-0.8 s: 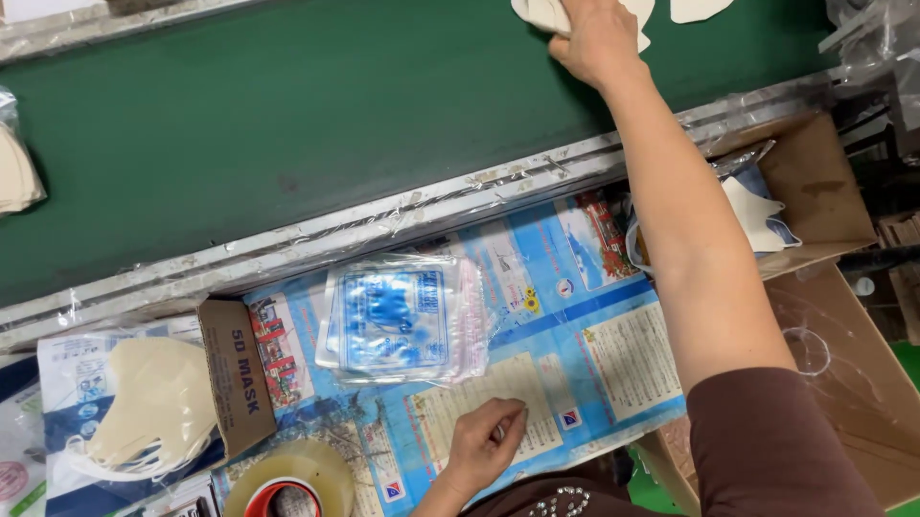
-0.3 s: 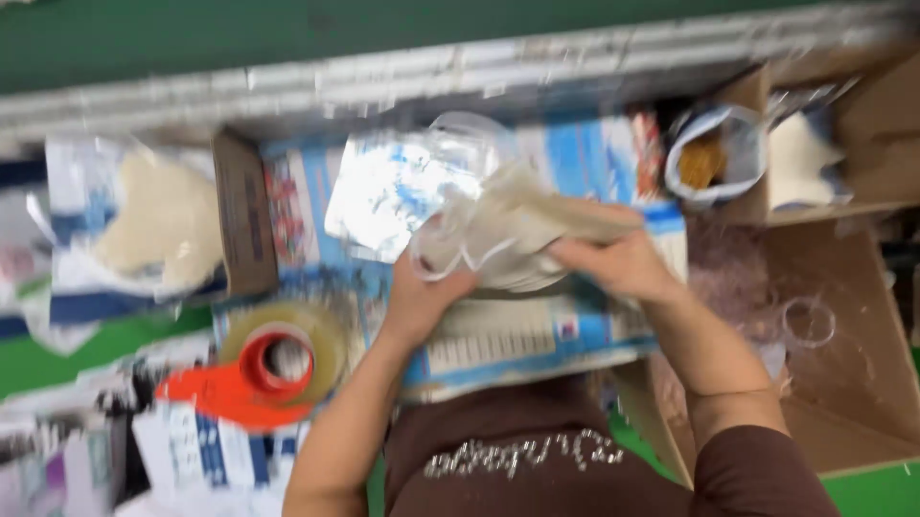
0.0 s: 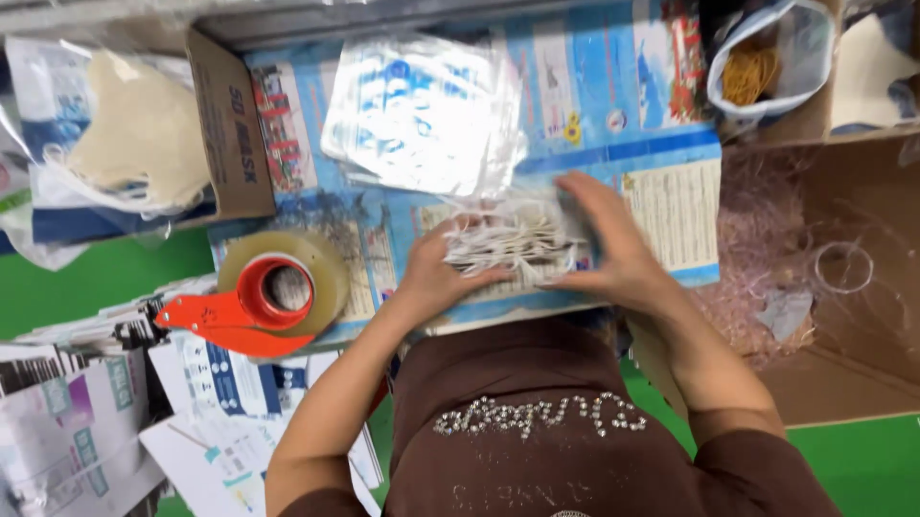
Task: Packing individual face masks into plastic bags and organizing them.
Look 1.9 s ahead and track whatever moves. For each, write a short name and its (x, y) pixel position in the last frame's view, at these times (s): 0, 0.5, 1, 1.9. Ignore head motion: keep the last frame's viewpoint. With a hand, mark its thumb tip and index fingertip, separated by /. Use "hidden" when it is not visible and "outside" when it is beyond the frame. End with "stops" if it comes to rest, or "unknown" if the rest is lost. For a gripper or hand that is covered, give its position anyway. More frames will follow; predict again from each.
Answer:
stack of cream face masks: (515, 241) (535, 249) (520, 284) (541, 251)
left hand: (501, 264)/(491, 218) (475, 302)/(508, 255) (512, 297)/(509, 258) (436, 237)/(516, 260)
right hand: (551, 272)/(565, 177) (549, 288)/(556, 239) (527, 275)/(528, 241) (549, 302)/(546, 256)

